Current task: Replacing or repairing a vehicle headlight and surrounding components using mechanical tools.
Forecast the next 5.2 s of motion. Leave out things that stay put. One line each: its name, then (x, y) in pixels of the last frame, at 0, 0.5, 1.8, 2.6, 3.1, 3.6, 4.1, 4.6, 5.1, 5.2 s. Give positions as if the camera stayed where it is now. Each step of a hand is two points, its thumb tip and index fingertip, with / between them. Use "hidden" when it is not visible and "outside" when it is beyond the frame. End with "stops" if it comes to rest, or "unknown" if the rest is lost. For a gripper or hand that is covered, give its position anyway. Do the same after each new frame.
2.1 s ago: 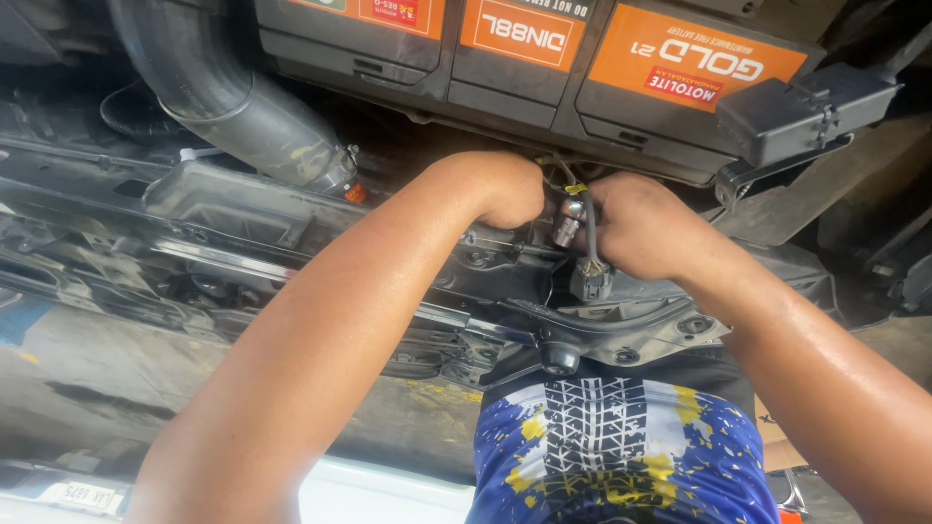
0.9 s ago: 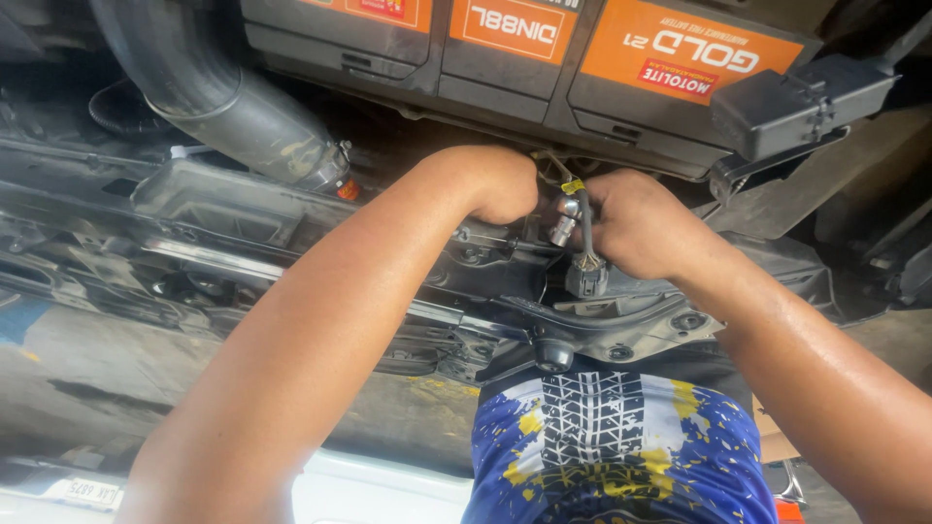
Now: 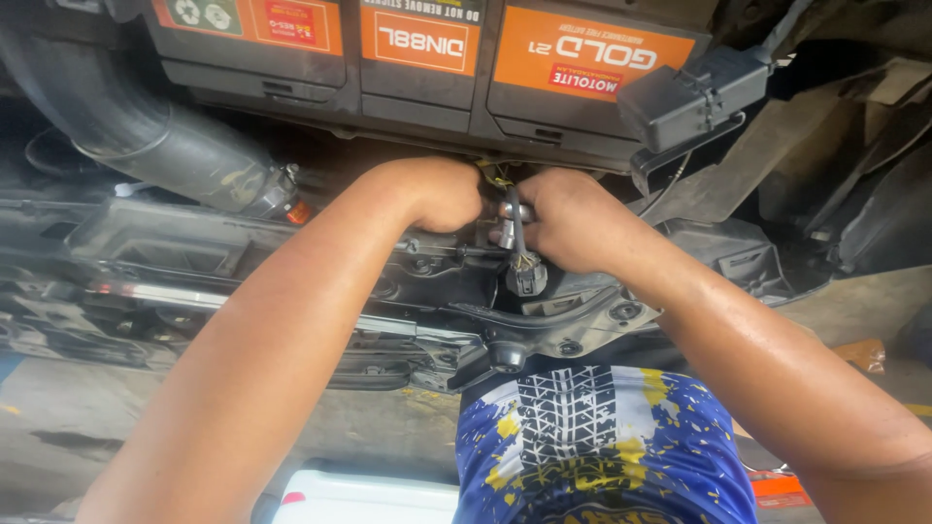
chrome socket ratchet wrench with black grip: (513, 221) (510, 223) (509, 217) (518, 213) (521, 211) (528, 214) (523, 210) (526, 205) (534, 197) (535, 201)
right hand: (494, 239)/(519, 224) (505, 241)/(520, 224) (495, 236)/(525, 224) (502, 242)/(513, 234) (501, 239)/(520, 229) (509, 239)/(503, 222) (493, 240)/(492, 220) (497, 235)/(512, 212) stops

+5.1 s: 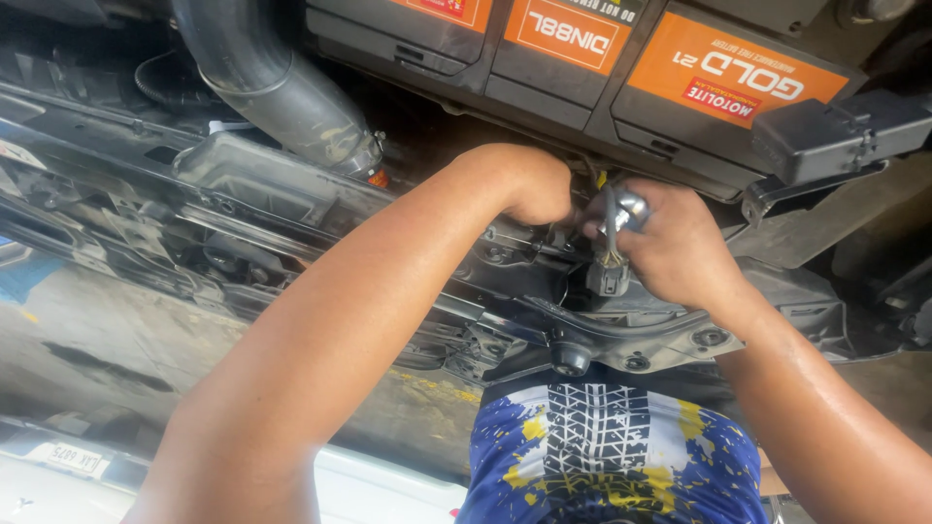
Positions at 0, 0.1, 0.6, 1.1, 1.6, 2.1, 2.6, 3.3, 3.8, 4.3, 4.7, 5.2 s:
chrome socket ratchet wrench with black grip: (628, 208) (627, 213) (632, 231) (626, 224) (618, 231) (611, 224) (597, 231) (610, 227) (608, 226) (601, 230) (625, 230) (635, 279)
left hand: (562, 213)/(545, 211) (564, 205)/(547, 206) (566, 250)/(556, 228) (575, 188)/(568, 195) (574, 187)/(544, 215) (577, 186)/(550, 202) (586, 165)/(582, 153) (585, 178)/(568, 173) (593, 175)/(581, 174) (597, 168)/(590, 165) (545, 202)/(517, 210) (340, 211)/(319, 212)
right hand: (593, 236)/(593, 222) (595, 234)/(599, 220) (621, 254)/(609, 233) (588, 240)/(594, 231) (597, 250)/(577, 232) (571, 243)/(586, 236) (564, 246)/(597, 241) (582, 240)/(580, 231) (573, 242)/(578, 226) (570, 245)/(583, 236) (609, 249)/(603, 213) (643, 284)/(652, 253)

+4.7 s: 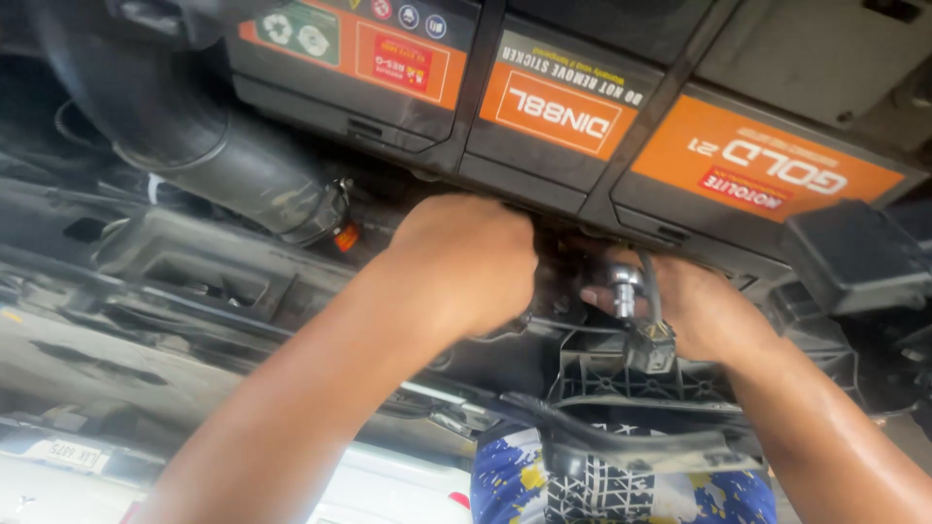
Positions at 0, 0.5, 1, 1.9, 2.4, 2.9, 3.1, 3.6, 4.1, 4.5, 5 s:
chrome socket ratchet wrench with black grip: (623, 282) (632, 318) (633, 317) (610, 272) (774, 371) (890, 431) (829, 486) (643, 507) outside outside outside
left hand: (532, 268)/(502, 270) (295, 287)/(272, 287) (299, 311)/(276, 300) (271, 268)/(262, 265) (264, 259)/(259, 255) (305, 342)/(309, 330) outside outside/(642, 516) outside outside outside
right hand: (605, 305)/(599, 260) (641, 325)/(651, 288) (618, 317)/(613, 303) (613, 306)/(593, 248) (724, 368)/(736, 341) (903, 438)/(906, 389) (881, 506)/(850, 436) (679, 511)/(667, 489) (662, 496)/(633, 430) (457, 319)/(448, 277) (466, 324)/(470, 281)

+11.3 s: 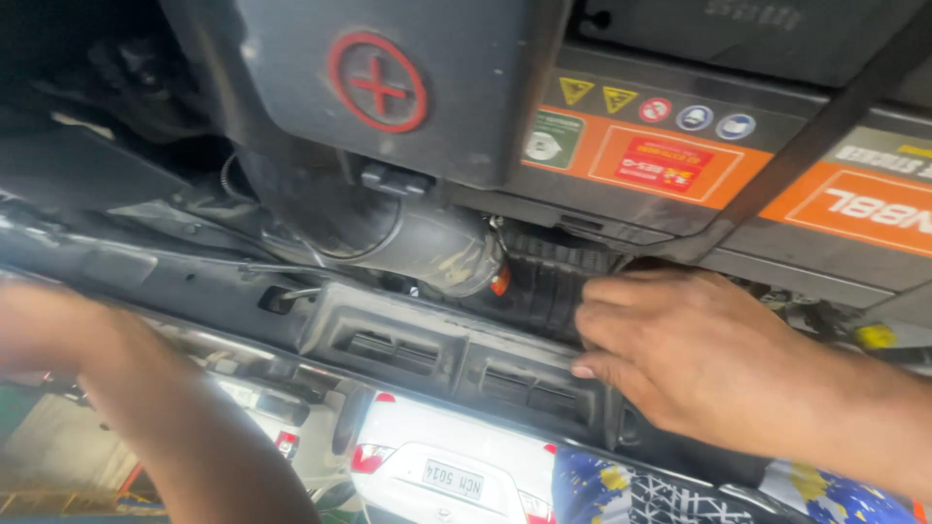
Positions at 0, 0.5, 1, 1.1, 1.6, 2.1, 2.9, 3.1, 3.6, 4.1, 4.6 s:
chrome socket ratchet wrench with black grip: hidden hidden outside outside outside (172, 420) (399, 513) outside (642, 509) outside outside
right hand: (585, 380)/(614, 360) (592, 389)/(615, 362) (550, 368)/(562, 357) (560, 365)/(573, 351) (590, 342)/(602, 336) (630, 223)/(639, 245) (716, 176)/(707, 192) (685, 185)/(676, 173) (782, 517)/(766, 472) outside outside

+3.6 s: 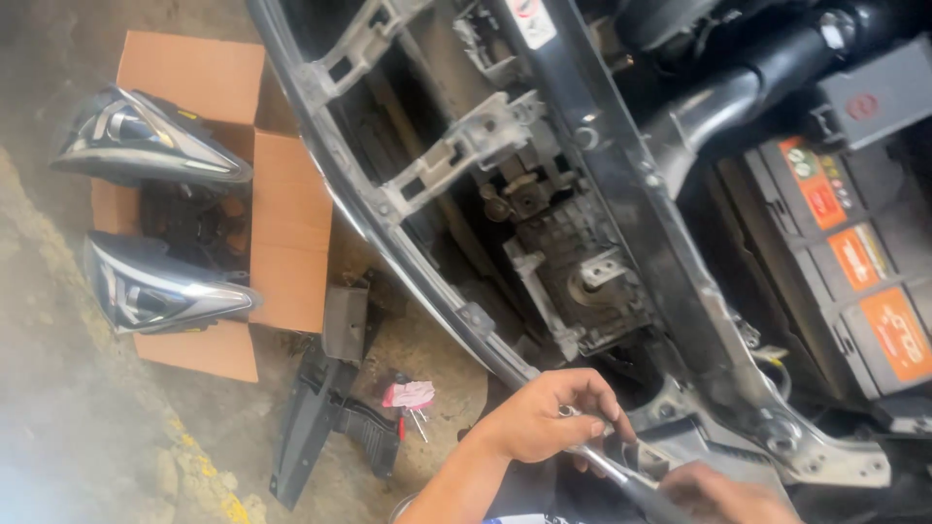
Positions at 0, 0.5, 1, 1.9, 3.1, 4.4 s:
chrome socket ratchet wrench with black grip: (612, 469) outside outside outside (685, 49) (606, 39)
left hand: (597, 425)/(607, 415) (661, 463)/(682, 461) outside (746, 515)/(710, 523) (691, 67)/(710, 33) (597, 61)/(612, 43)
right hand: (695, 505)/(674, 483) outside outside unknown

